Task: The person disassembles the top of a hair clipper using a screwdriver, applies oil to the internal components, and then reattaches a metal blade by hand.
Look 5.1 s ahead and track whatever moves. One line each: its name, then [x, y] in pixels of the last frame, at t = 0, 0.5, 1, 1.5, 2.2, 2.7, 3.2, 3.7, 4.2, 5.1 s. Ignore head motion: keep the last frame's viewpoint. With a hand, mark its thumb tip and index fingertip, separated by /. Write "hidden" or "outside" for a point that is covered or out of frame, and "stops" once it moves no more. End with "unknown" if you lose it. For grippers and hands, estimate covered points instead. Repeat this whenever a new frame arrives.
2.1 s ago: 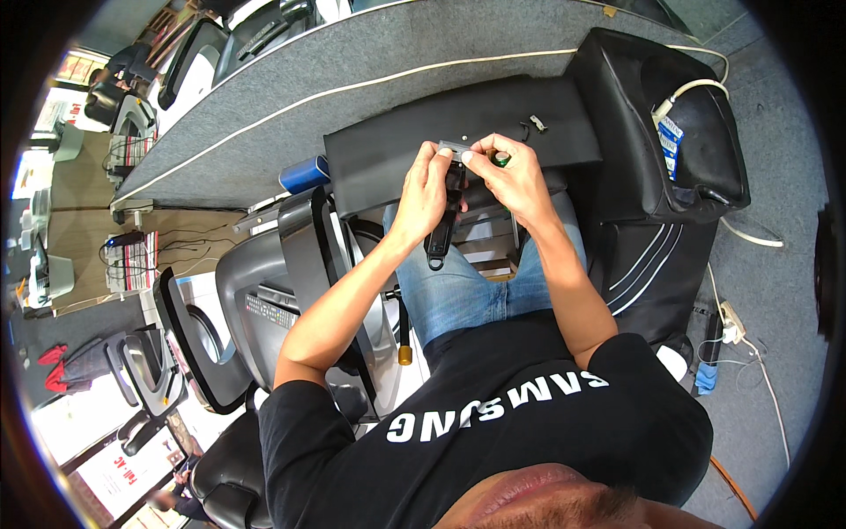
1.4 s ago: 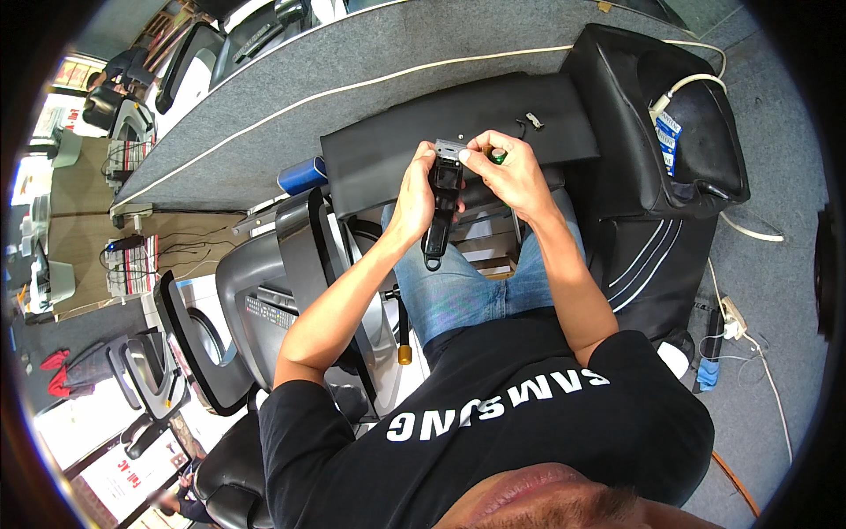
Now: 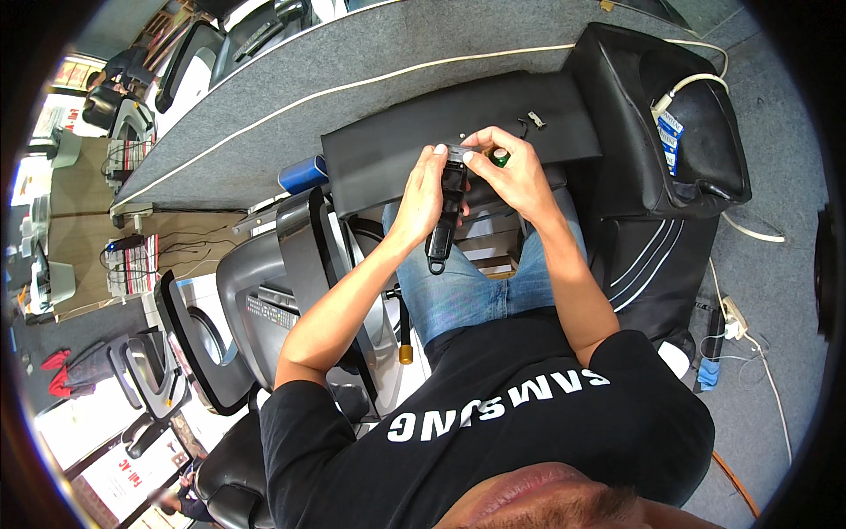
black hair clipper: [446, 214] [447, 211] [442, 205] [439, 204] [444, 200] [443, 195] [441, 197] [451, 204] [456, 196] [463, 194]
silver clipper blade: [456, 155] [458, 145] [470, 137] [460, 145] [477, 159] [478, 173] [481, 159] [492, 159] [479, 179] [481, 186]
green-handled screwdriver: [500, 159] [504, 201] [507, 198] [502, 205] [513, 214] [516, 223] [527, 211] [537, 182] [529, 206] [531, 211]
left hand: [437, 146]/[454, 162] [454, 162]/[456, 166] [442, 148]/[443, 158] [444, 149]/[446, 154] [471, 152]/[453, 148] [473, 164]/[456, 144] [474, 153]/[449, 144] [489, 173]/[462, 154] [490, 193]/[465, 160] [493, 202]/[469, 161]
right hand: [466, 153]/[470, 150] [473, 147]/[475, 155] [483, 141]/[491, 155] [471, 151]/[472, 156] [481, 159]/[483, 163] [480, 174]/[479, 173] [491, 170]/[492, 170] [502, 166]/[504, 159] [496, 191]/[496, 177] [494, 193]/[496, 182]

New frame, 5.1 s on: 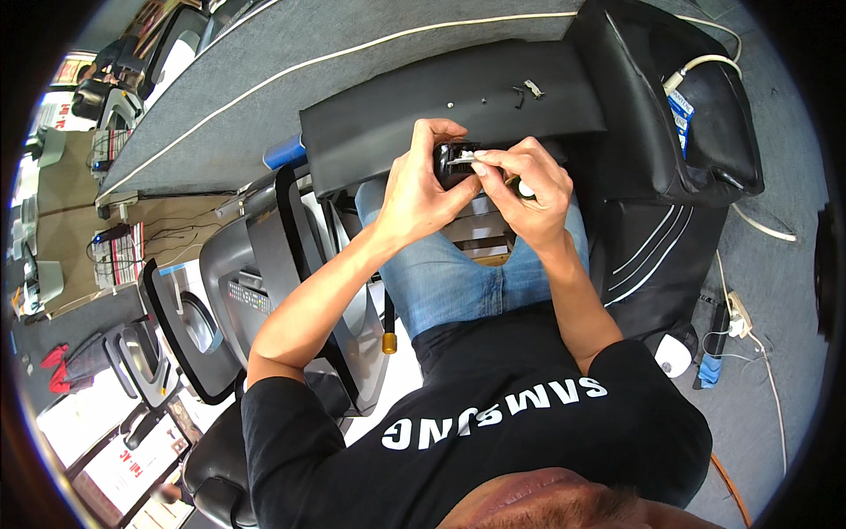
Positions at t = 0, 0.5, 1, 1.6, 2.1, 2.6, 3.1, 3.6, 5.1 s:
black hair clipper: [446, 169] [452, 174] [456, 179] [467, 181] [474, 175] [466, 166] [470, 165] stops
silver clipper blade: [464, 159] [472, 167] [475, 179] [488, 183] [499, 181] [491, 166] stops
green-handled screwdriver: [524, 188] [532, 190] [538, 201] [546, 203] [552, 193] [538, 196] [536, 198] stops
left hand: [480, 178]/[452, 131] [474, 190]/[459, 141] [467, 195]/[462, 145] [489, 196]/[476, 146] [499, 205]/[484, 145] [489, 193]/[467, 132] [485, 193]/[471, 127] [483, 190]/[471, 126] [478, 192]/[474, 131]
right hand: [480, 167]/[481, 153] [487, 172]/[489, 161] [491, 182]/[492, 170] [500, 182]/[504, 171] [500, 181]/[515, 152] [481, 189]/[499, 146] [477, 196]/[500, 150] [476, 187]/[503, 150] [481, 190]/[504, 148]

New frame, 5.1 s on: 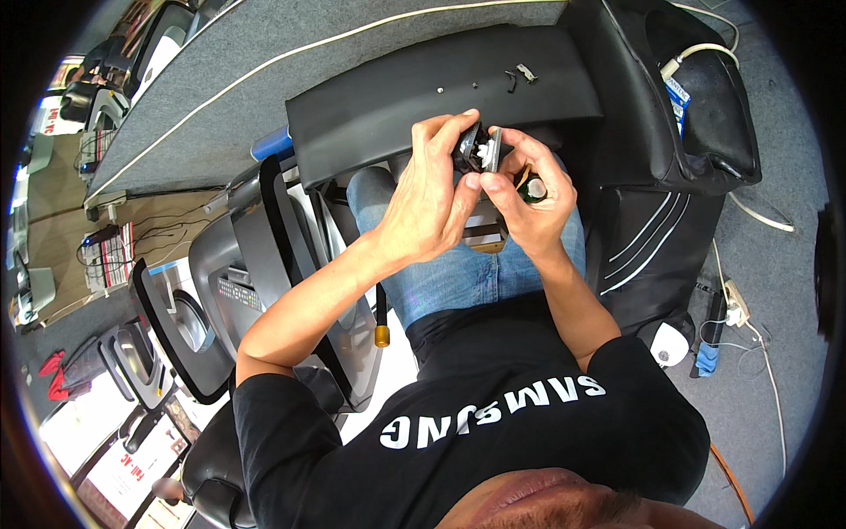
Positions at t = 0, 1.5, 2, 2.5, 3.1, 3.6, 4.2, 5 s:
black hair clipper: [467, 149] [465, 148] [466, 149] [452, 182] [445, 190] [442, 190] [448, 198] [437, 194]
silver clipper blade: [492, 151] [489, 148] [488, 148] [471, 148] [464, 159] [464, 197] [472, 207] [431, 120]
green-handled screwdriver: [533, 190] [530, 185] [531, 185] [505, 212] [508, 216] [536, 201] [540, 205] [505, 205]
left hand: [472, 178]/[468, 113] [476, 174]/[467, 113] [483, 177]/[469, 113] [476, 169]/[472, 132] [465, 166]/[471, 143] [480, 200]/[465, 152] [471, 197]/[471, 157] [424, 123]/[450, 128]
right hand: [476, 175]/[499, 131] [472, 170]/[498, 128] [471, 170]/[497, 131] [484, 151]/[494, 150] [482, 165]/[486, 160] [475, 198]/[489, 183] [477, 200]/[492, 185] [499, 128]/[489, 134]

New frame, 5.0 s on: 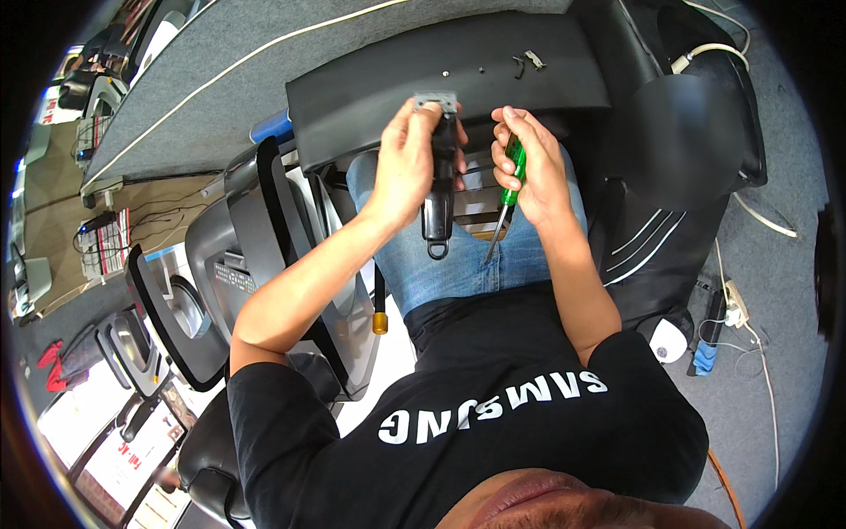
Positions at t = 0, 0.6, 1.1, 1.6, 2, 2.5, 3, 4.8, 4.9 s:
black hair clipper: [440, 179] [425, 157] [425, 158] [433, 163] stops
silver clipper blade: [436, 102] [405, 79] [409, 81] [426, 88] [430, 92] stops
green-handled screwdriver: [510, 192] [567, 95] [525, 185] [537, 184] [541, 190] [520, 191] stops
gold clipper blade: hidden [564, 55] [503, 137] [516, 120] [513, 119] [480, 118] [477, 115] [507, 112] [507, 111]
left hand: [429, 105]/[456, 112] [400, 84]/[434, 90] [401, 86]/[437, 91] [418, 91]/[448, 93] [423, 95]/[454, 95] stops
right hand: [507, 113]/[496, 119] [571, 54]/[561, 61] [510, 121]/[499, 121] [527, 114]/[524, 117] [529, 114]/[522, 114] [493, 120]/[493, 119] [499, 116]/[494, 120] [526, 108]/[514, 114] [526, 108]/[513, 114]

